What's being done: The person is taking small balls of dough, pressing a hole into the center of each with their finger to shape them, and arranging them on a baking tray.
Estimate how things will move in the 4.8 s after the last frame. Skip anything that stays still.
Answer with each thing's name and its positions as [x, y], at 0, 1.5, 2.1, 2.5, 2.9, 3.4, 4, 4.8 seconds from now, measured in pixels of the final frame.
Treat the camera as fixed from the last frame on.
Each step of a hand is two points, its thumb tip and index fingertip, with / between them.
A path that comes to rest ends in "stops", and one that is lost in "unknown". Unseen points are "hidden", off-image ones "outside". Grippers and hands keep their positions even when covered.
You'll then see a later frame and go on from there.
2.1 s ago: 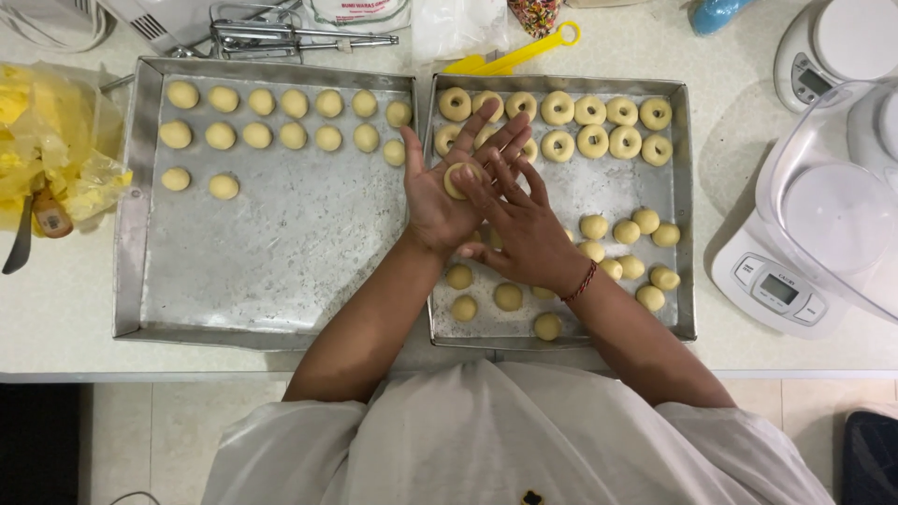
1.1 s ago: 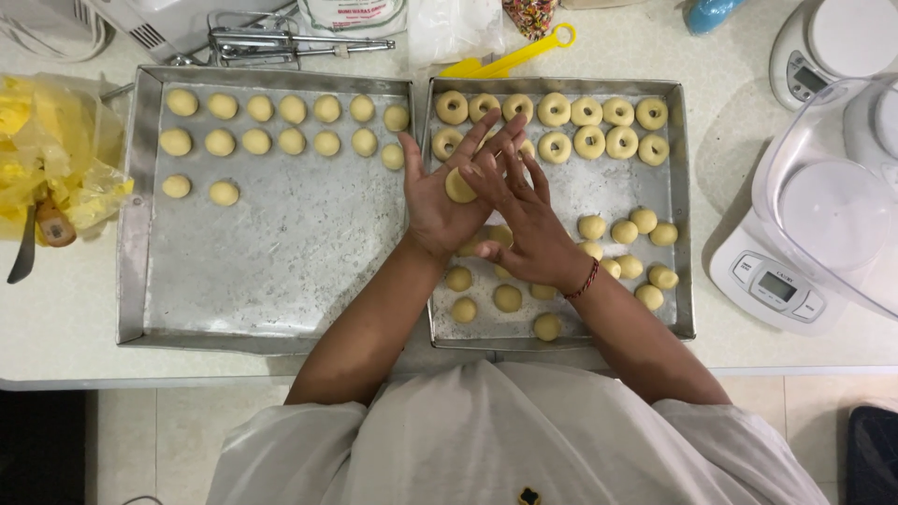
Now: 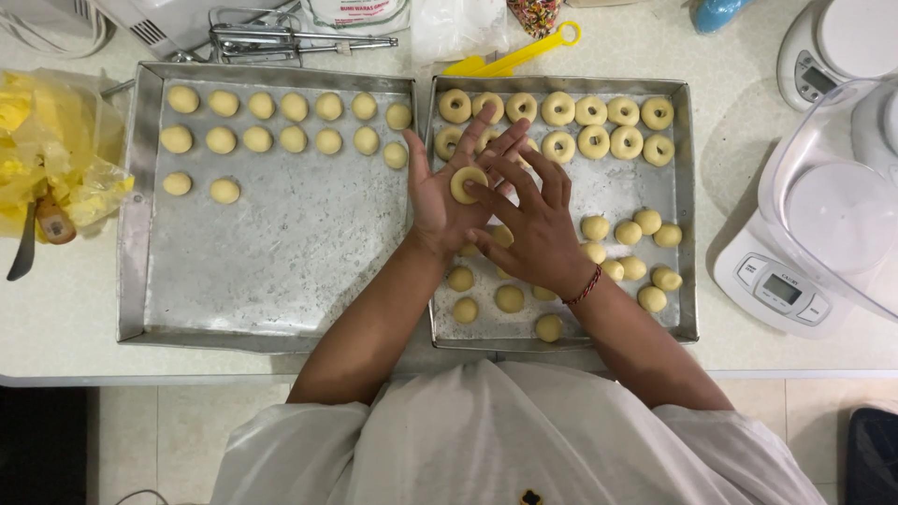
pale yellow dough piece: [469, 184] [483, 194] [487, 200] [482, 198] [489, 208] [473, 194] [482, 199] [484, 190]
left hand: [401, 134]/[494, 107] [411, 134]/[499, 108] [435, 132]/[519, 124] [432, 122]/[526, 120] [434, 127]/[525, 124] [412, 126]/[509, 109] [454, 132]/[534, 133] [429, 127]/[527, 122]
right hand: [466, 231]/[466, 187] [471, 224]/[488, 194] [492, 209]/[483, 203] [508, 188]/[518, 185] [488, 206]/[482, 182] [503, 194]/[516, 191] [476, 217]/[487, 202] [488, 211]/[487, 195]

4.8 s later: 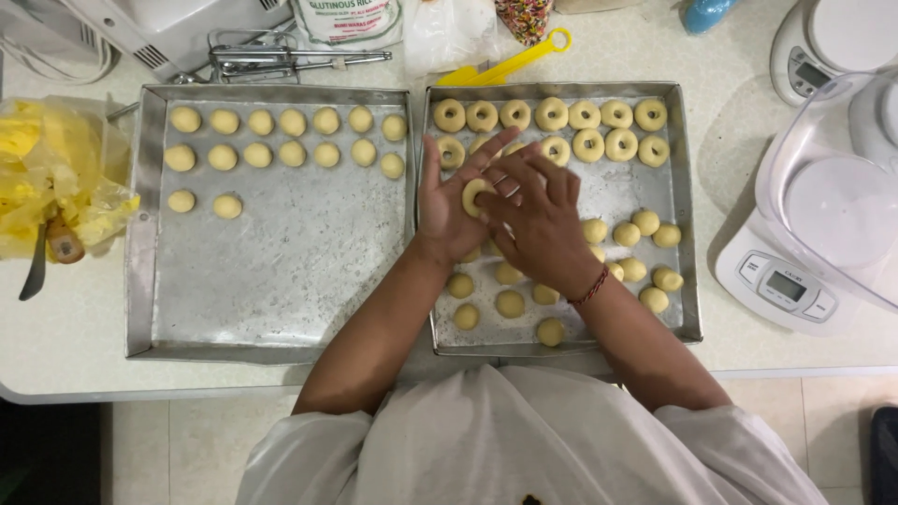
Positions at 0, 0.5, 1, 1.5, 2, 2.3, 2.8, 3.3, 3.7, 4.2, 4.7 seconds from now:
pale yellow dough piece: [477, 198] [474, 205] [484, 196] [519, 169] [466, 152] [455, 191] [455, 186] hidden hidden hidden hidden
pale yellow dough piece: [470, 254] [470, 254] [470, 254] [470, 254] [470, 254] [470, 254] [470, 254] [465, 252] [471, 255] [483, 216] [463, 202]
left hand: [421, 138]/[518, 130] [426, 136]/[515, 134] [433, 142]/[492, 128] [519, 174]/[519, 171] [469, 166]/[462, 145] [456, 187]/[457, 173] [450, 177]/[449, 162] [485, 153]/[506, 150] [471, 147]/[488, 146] [429, 141]/[509, 133] [392, 144]/[497, 121]
right hand: [482, 218]/[481, 202] [501, 199]/[512, 197] [479, 215]/[489, 201] [513, 179]/[513, 176] [545, 154]/[547, 138] [560, 149]/[553, 141] [511, 212]/[498, 206] [471, 260]/[470, 252] [472, 268]/[462, 243] [478, 233]/[492, 192] [469, 217]/[478, 176]

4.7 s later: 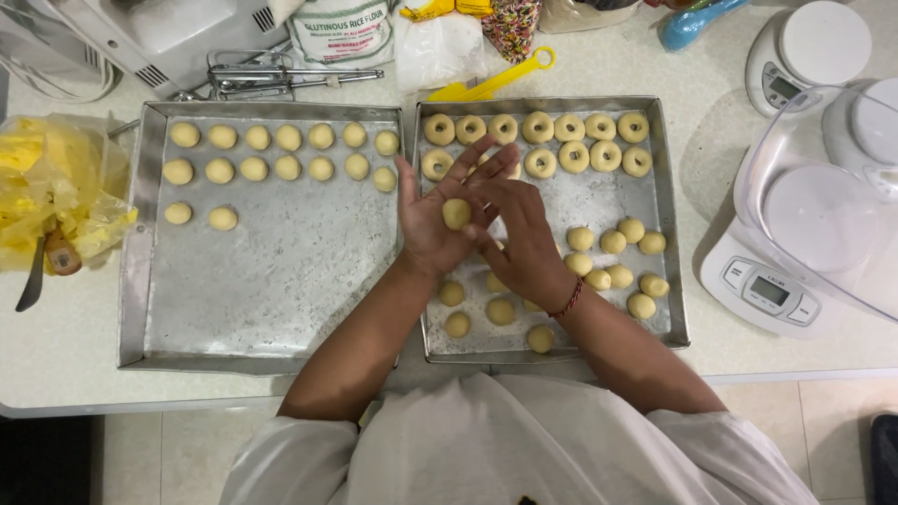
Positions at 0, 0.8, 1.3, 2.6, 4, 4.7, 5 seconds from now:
left hand: [388, 159]/[490, 137] [384, 154]/[489, 132] [384, 155]/[487, 131] [383, 160]/[480, 133] [373, 158]/[473, 128] stops
right hand: [463, 228]/[471, 189] [440, 286]/[447, 192] [444, 290]/[458, 186] [436, 296]/[452, 194] [440, 285]/[453, 190] [456, 249]/[459, 214] [454, 249]/[455, 221]

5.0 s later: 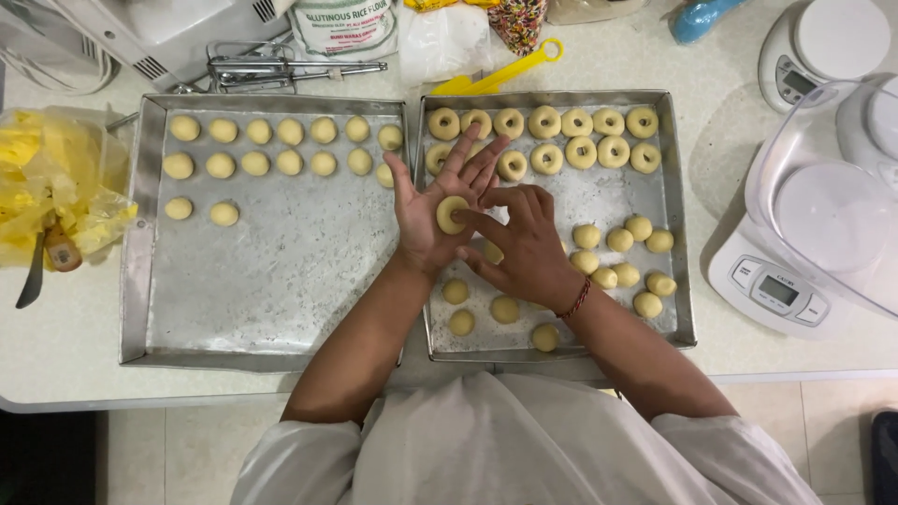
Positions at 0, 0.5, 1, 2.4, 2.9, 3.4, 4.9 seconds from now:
left hand: [380, 157]/[480, 120] [386, 160]/[474, 124] [383, 158]/[465, 117] [390, 154]/[482, 129] [397, 152]/[488, 132] [389, 154]/[484, 131] [404, 147]/[511, 148]
right hand: [458, 248]/[458, 220] [458, 246]/[464, 211] [456, 250]/[459, 218] [473, 223]/[472, 215] [475, 223]/[490, 190] [471, 220]/[465, 202] [495, 204]/[505, 202]

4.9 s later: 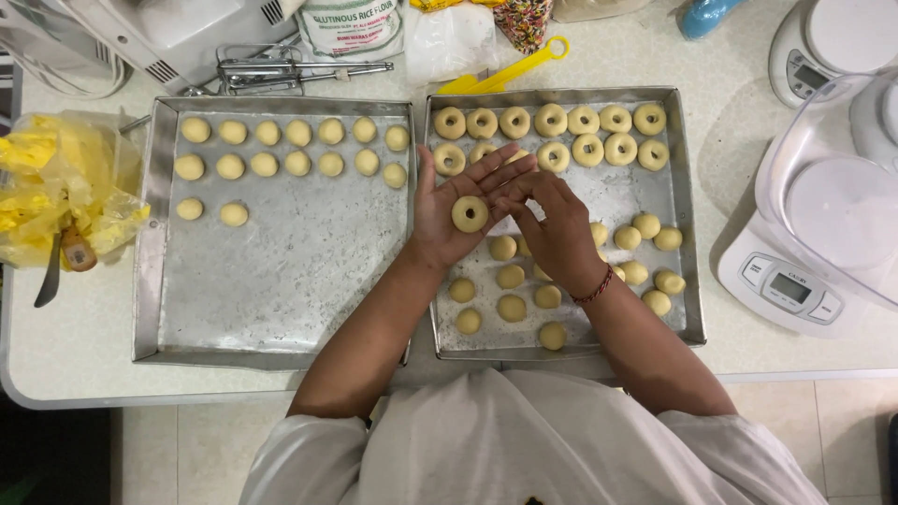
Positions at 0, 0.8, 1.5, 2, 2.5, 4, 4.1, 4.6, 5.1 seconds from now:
pale yellow dough piece: [470, 213] [469, 212] [492, 188] [488, 195] [490, 194] hidden hidden hidden hidden
pale yellow dough piece: [502, 248] [502, 248] [502, 248] [502, 248] [502, 248] [480, 222] [474, 220] [456, 212] [457, 213]
left hand: [409, 145]/[516, 145] [403, 149]/[505, 140] [390, 159]/[428, 133] [400, 159]/[448, 155] [410, 156]/[456, 156] [438, 149]/[526, 152] [424, 147]/[518, 143] [394, 152]/[489, 128] [394, 151]/[488, 125]
right hand: [501, 202]/[511, 199] [468, 228]/[470, 213] [494, 203]/[498, 190] [498, 206]/[495, 200] [506, 244]/[500, 227] [471, 238]/[472, 204] [470, 241]/[473, 193] [449, 290]/[448, 199] [452, 289]/[462, 184]

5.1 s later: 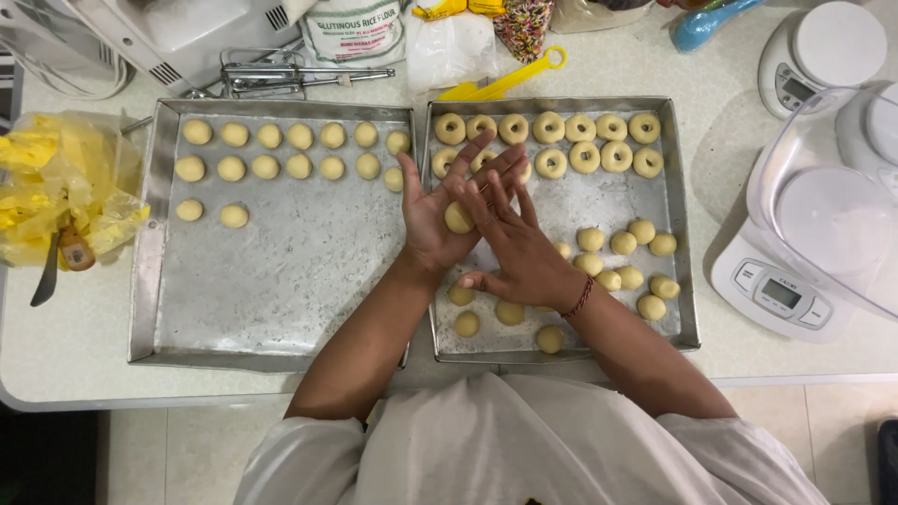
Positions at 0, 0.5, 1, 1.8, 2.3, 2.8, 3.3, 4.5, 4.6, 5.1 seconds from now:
pale yellow dough piece: [459, 216] [457, 214] [459, 214] [456, 215] [453, 216] [455, 215] [456, 215] [467, 211] [460, 217] [478, 218]
left hand: [397, 154]/[490, 130] [390, 156]/[483, 129] [394, 155]/[486, 129] [386, 157]/[480, 127] [385, 159]/[476, 127] [386, 158]/[476, 128] [387, 157]/[478, 129] [385, 160]/[473, 123] [386, 157]/[478, 121] [426, 155]/[517, 150]
right hand: [453, 291]/[465, 187] [443, 304]/[446, 205] [445, 289]/[456, 190] [445, 284]/[463, 186] [443, 293]/[453, 194] [462, 259]/[478, 181] [457, 266]/[472, 187] [458, 256]/[476, 189] [460, 257]/[479, 185] [482, 227]/[487, 172]

